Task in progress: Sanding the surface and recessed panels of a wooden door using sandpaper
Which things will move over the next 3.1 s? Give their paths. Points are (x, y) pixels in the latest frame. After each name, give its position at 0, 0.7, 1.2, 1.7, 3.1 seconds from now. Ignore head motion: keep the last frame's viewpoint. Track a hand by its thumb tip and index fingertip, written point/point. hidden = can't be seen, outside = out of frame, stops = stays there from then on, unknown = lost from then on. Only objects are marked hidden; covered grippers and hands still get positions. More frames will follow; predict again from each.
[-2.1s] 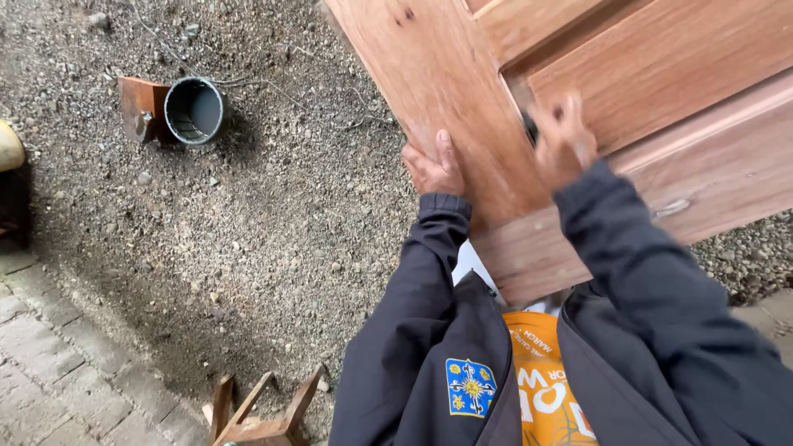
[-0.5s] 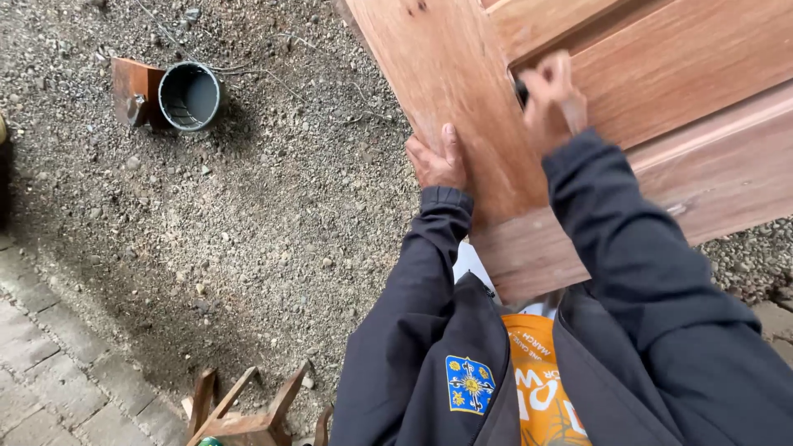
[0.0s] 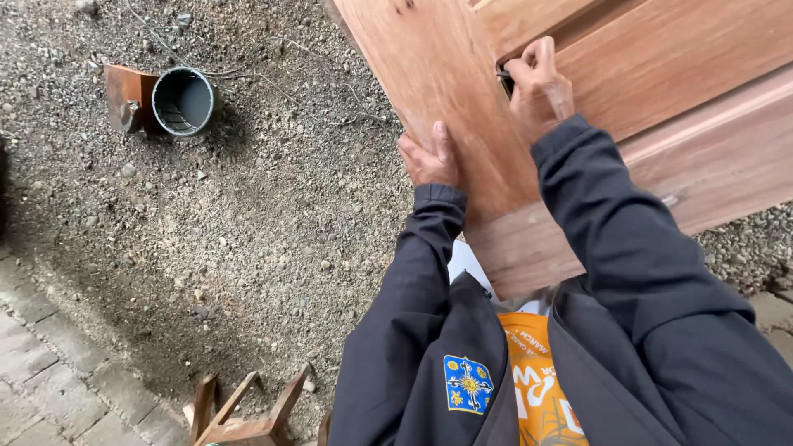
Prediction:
folded black sandpaper: (507, 82) (552, 118) (542, 116) (558, 148) (542, 115)
left hand: (439, 126)/(412, 137) (447, 136)/(412, 142) (481, 200)/(452, 207) stops
right hand: (524, 85)/(511, 79) (545, 130)/(555, 107) (543, 143)/(546, 123) (551, 160)/(564, 141) (544, 144)/(564, 112)

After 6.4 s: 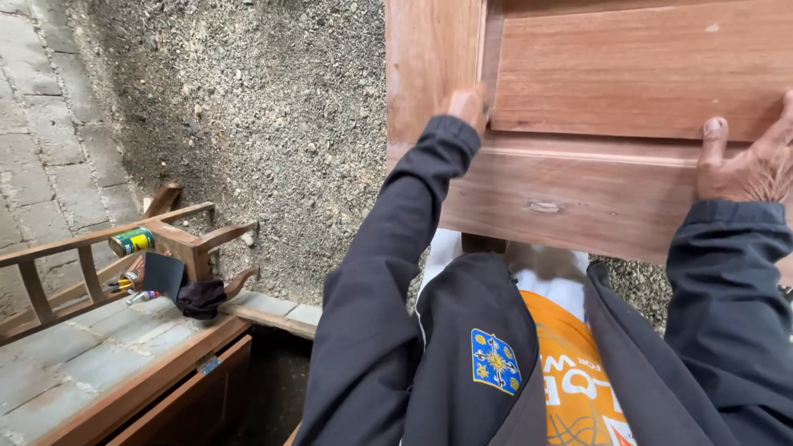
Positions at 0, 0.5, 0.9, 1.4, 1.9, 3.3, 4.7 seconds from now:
folded black sandpaper: (484, 109) (482, 96) (486, 102) (491, 110) (490, 89) (496, 11) hidden
left hand: (486, 99)/(484, 98) (484, 102)/(482, 101) (477, 108)/(484, 109) (482, 105)/(482, 110) (482, 99)/(479, 98) (495, 2)/outside (476, 106)/(485, 107)

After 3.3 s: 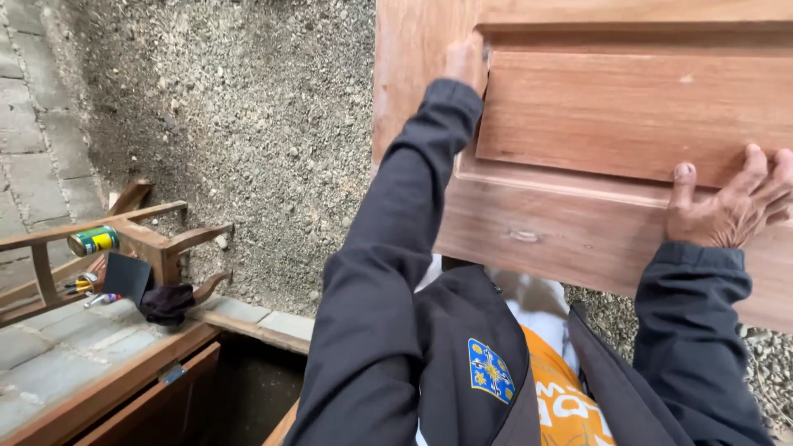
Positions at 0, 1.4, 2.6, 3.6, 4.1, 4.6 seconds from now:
folded black sandpaper: (486, 55) hidden (474, 36) (453, 126) (450, 129) (472, 42)
left hand: (485, 46)/(482, 39) (463, 145)/(472, 145) (473, 46)/(465, 40) (462, 119)/(450, 127) (455, 127)/(445, 130) (470, 60)/(464, 58)

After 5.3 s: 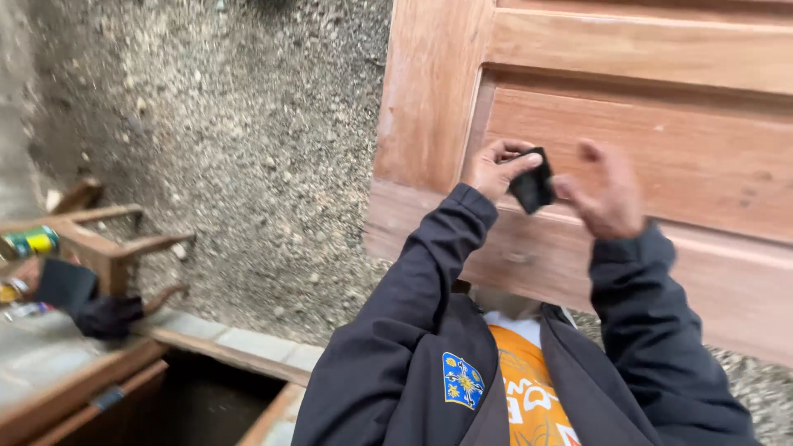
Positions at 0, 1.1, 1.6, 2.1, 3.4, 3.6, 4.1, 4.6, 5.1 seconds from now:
folded black sandpaper: (532, 181) (576, 87) (557, 90) (560, 79) (480, 58) (477, 58) (480, 60) (474, 73) (570, 80)
left hand: (537, 157)/(527, 143) (411, 142)/(378, 143) (410, 143)/(375, 142) (412, 143)/(377, 144) (408, 140)/(373, 141) (410, 141)/(375, 143) (413, 146)/(383, 145) (411, 142)/(377, 141) (413, 139)/(379, 139)
right hand: (555, 179)/(582, 144) (567, 84)/(591, 88) (560, 87)/(572, 86) (542, 74)/(569, 74) (476, 75)/(481, 61) (475, 73)/(480, 56) (484, 74)/(491, 57) (474, 71)/(486, 68) (553, 76)/(571, 80)

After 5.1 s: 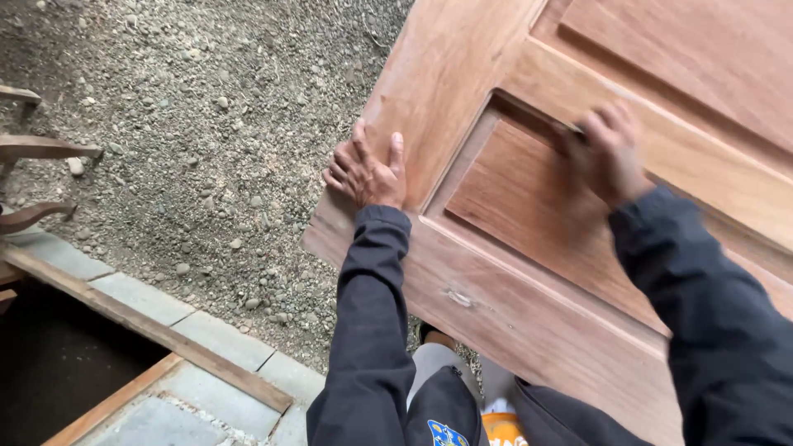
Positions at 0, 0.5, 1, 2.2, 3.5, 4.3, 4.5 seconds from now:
folded black sandpaper: (577, 134) (539, 126) (672, 202) outside outside (737, 217) (653, 175)
left hand: (397, 135)/(358, 121) (397, 137)/(359, 125) (401, 136)/(364, 123) (550, 212)/(522, 178) stops
right hand: (563, 124)/(579, 134) (543, 121)/(547, 127) (672, 198)/(677, 203) outside outside (713, 208)/(746, 221) (632, 170)/(668, 178)

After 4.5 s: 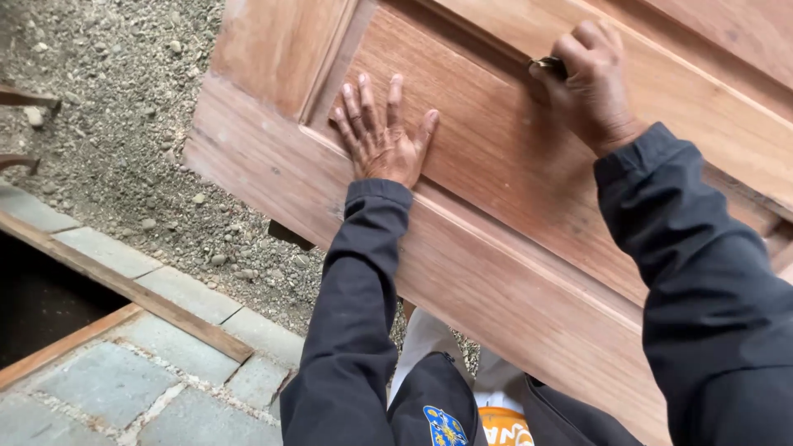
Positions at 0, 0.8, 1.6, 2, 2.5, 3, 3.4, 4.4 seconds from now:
folded black sandpaper: (550, 67) (555, 72) (747, 194) (655, 136) outside outside outside (712, 139)
right hand: (530, 65)/(563, 69) (553, 63)/(571, 69) (771, 195)/(761, 185) (679, 136)/(678, 137) outside outside outside (682, 140)/(723, 147)

